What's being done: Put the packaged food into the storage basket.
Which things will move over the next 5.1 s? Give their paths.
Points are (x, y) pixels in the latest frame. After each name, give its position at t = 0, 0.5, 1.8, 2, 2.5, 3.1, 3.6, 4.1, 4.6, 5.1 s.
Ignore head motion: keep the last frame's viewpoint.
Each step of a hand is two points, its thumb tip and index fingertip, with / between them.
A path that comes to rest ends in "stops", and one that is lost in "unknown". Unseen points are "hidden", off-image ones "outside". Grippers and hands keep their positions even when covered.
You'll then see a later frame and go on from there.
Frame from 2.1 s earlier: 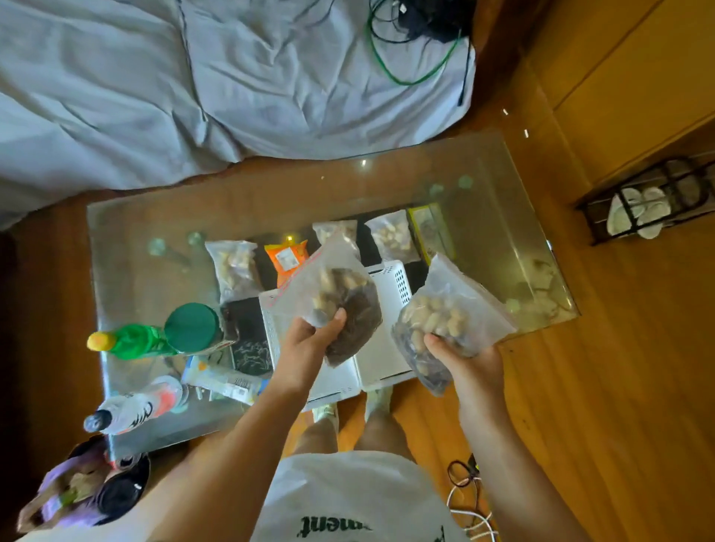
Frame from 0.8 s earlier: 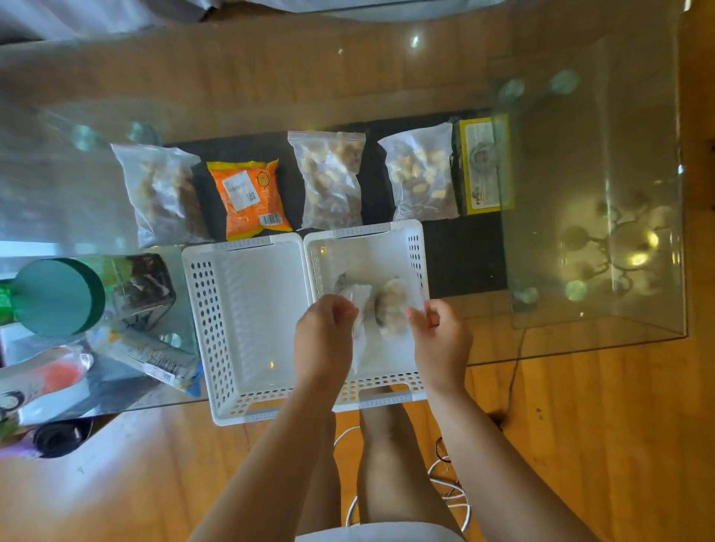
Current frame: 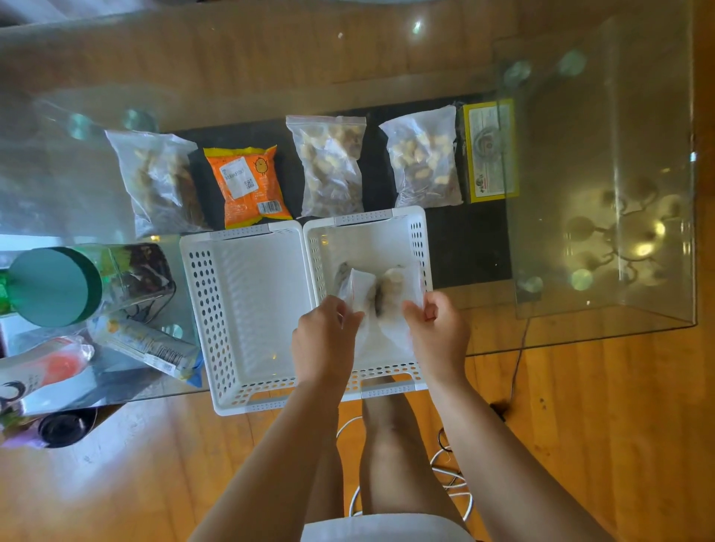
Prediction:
clear zip bag of nuts: (355, 293) (339, 301) (344, 300) (343, 305) (366, 282) (357, 235) (346, 237) (351, 240) (345, 234) (345, 233)
clear zip bag of nuts: (398, 297) (408, 292) (406, 308) (410, 311) (399, 317) (334, 290) (347, 282) (351, 288) (354, 281) (350, 276)
left hand: (357, 309)/(347, 319) (312, 324)/(302, 322) (343, 335)/(342, 338) (336, 334)/(337, 345) (359, 291)/(352, 301) (335, 232)/(345, 218) (318, 241)/(319, 214) (315, 234)/(319, 228) (316, 224)/(311, 209) (314, 264)/(318, 256)
right hand: (403, 300)/(409, 307) (424, 301)/(425, 309) (414, 312)/(415, 311) (420, 315)/(424, 312) (407, 338)/(405, 327) (350, 282)/(335, 274) (360, 274)/(367, 242) (379, 278)/(373, 282) (367, 283)/(372, 263) (371, 264)/(378, 257)

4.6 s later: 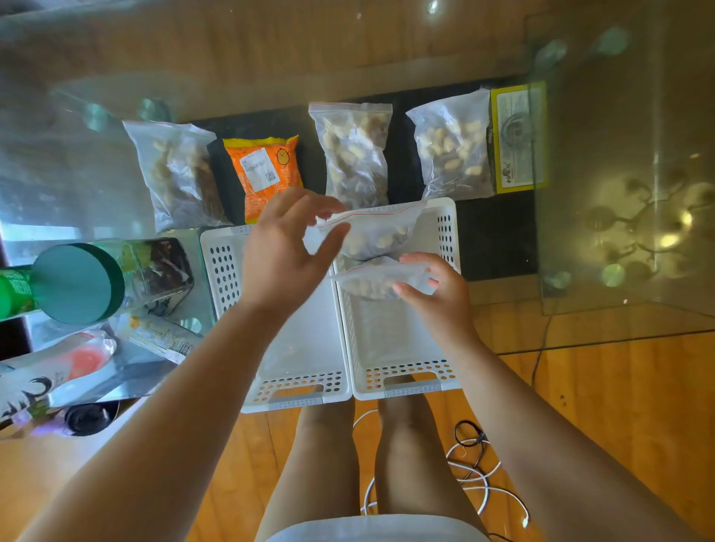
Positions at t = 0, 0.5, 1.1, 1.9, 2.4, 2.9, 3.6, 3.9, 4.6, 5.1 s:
clear zip bag of nuts: (353, 153) (353, 153) (353, 153) (376, 158) (374, 141) (365, 127) (396, 137) (408, 127) (426, 369) (411, 358)
clear zip bag of nuts: (452, 145) (452, 145) (452, 145) (462, 161) (469, 131) (498, 123) (489, 137) (532, 179) (450, 336) (369, 328)
left hand: (346, 220)/(340, 204) (340, 262)/(343, 253) (354, 103)/(359, 81) (376, 119)/(382, 118) (363, 110)/(370, 107) (369, 97)/(369, 91) (383, 103)/(368, 129) (398, 114)/(380, 122) (405, 382)/(416, 379) (379, 376)/(399, 355)
right hand: (394, 281)/(400, 260) (399, 261)/(405, 254) (455, 114)/(446, 84) (492, 148)/(483, 143) (466, 115)/(478, 124) (504, 97)/(513, 97) (501, 126)/(515, 138) (549, 174)/(564, 181) (465, 350)/(474, 359) (376, 327)/(378, 330)

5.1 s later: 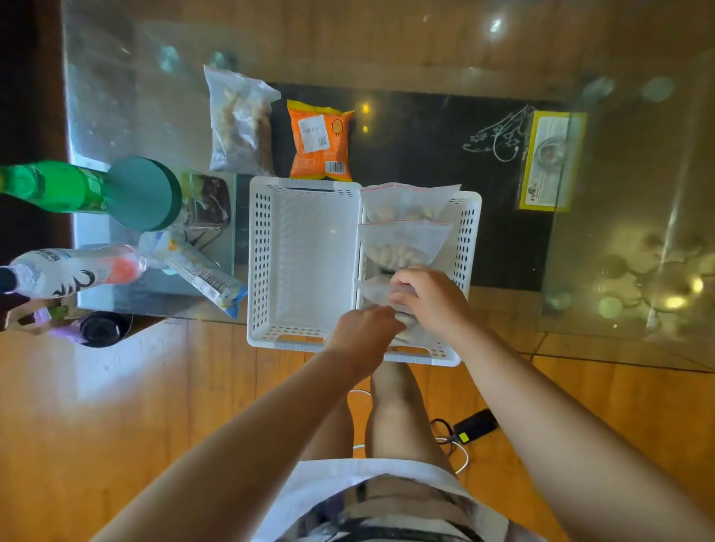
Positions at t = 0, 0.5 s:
left hand: (381, 335)/(402, 322) (378, 313)/(376, 311)

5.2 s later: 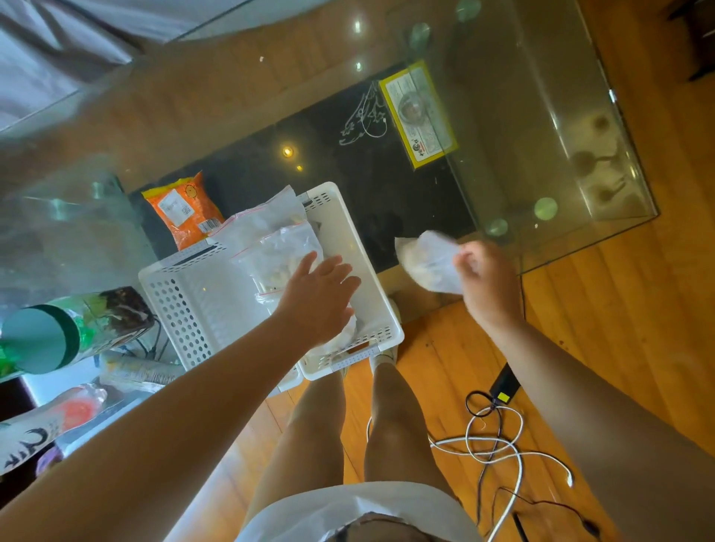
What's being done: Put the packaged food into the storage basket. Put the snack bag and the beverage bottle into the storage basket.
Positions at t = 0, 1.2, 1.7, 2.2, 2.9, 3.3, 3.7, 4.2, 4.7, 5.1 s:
clear zip bag of nuts: (430, 262) (353, 268) (353, 269) (351, 268) (354, 277) stops
orange snack packet: (183, 210) (183, 210) (183, 210) (183, 210) (183, 210) (175, 203) (176, 185) (162, 313) (186, 361) (214, 347)
white and blue snack packet: (140, 372) (140, 372) (140, 372) (140, 372) (140, 372) (164, 376) (159, 380) (128, 426) (123, 430) (190, 361)
left hand: (359, 304)/(360, 274) (346, 287)/(353, 266) (302, 286)/(306, 288) (271, 272)/(293, 257) (117, 399)/(119, 383) (157, 364)/(154, 380) (160, 372)/(143, 380) (136, 423)/(122, 417) (95, 442)/(168, 388) (204, 357)/(197, 353)
right hand: (460, 246)/(458, 250) (353, 262)/(352, 268) (376, 274)/(363, 238) (349, 310)/(350, 241) (169, 282)/(146, 240) (170, 227)/(182, 187) (180, 208)/(190, 171) (155, 340)/(180, 293) (184, 380)/(198, 330) (210, 360)/(223, 317)

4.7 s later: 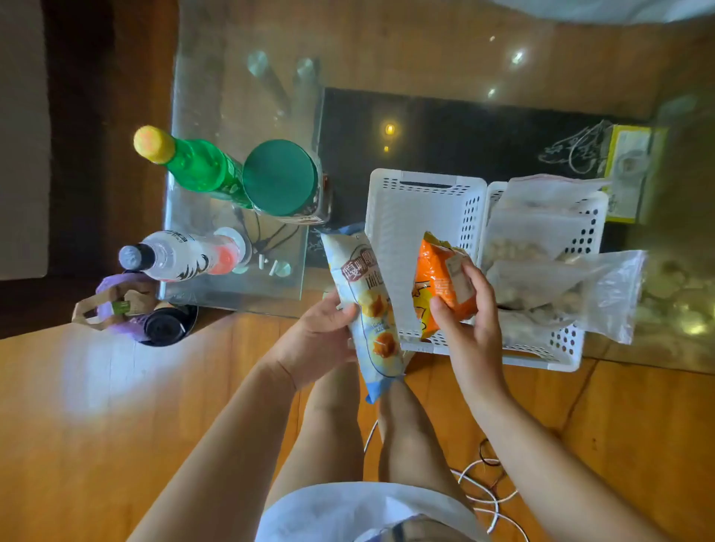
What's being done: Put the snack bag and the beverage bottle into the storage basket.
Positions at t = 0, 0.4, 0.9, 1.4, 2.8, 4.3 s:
orange snack packet: (444, 282) (430, 280) (434, 258) (430, 258) (404, 261) (404, 261)
white and blue snack packet: (365, 313) (385, 279) (393, 248) (390, 241) (352, 278) (352, 278)
jar with green lid: (285, 181) (285, 181) (285, 181) (285, 181) (285, 181) (250, 263)
left hand: (370, 312)/(388, 294) (404, 283)/(382, 274) (400, 254)/(379, 241) (394, 290)/(394, 255) (138, 238)/(143, 225) (153, 246)/(179, 223)
right hand: (434, 299)/(463, 260) (418, 290)/(444, 258) (418, 272)/(449, 240) (415, 277)/(443, 242) (290, 208)/(300, 142) (219, 235)/(254, 165)

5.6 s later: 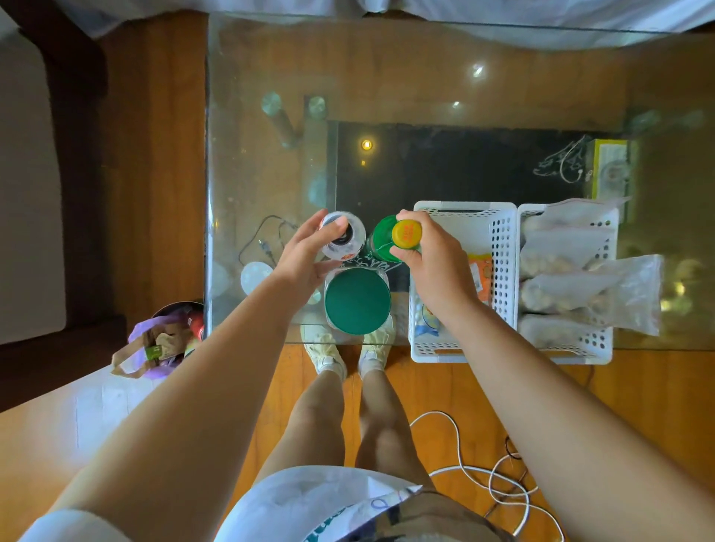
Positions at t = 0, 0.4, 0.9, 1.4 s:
jar with green lid: (357, 300) (357, 300) (358, 298) (378, 292)
left hand: (347, 224)/(337, 213) (360, 224)/(347, 217) (362, 307)/(342, 281) (378, 296)/(372, 269)

